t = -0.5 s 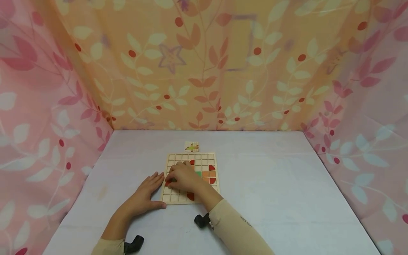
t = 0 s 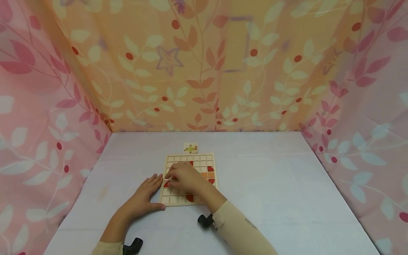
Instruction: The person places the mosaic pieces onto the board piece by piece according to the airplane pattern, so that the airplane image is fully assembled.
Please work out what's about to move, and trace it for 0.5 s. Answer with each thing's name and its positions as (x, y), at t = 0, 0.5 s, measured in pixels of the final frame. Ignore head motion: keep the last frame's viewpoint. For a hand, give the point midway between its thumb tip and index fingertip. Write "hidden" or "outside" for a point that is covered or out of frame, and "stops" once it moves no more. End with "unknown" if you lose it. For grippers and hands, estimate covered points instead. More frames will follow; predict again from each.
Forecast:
right hand: (165, 182) (178, 179)

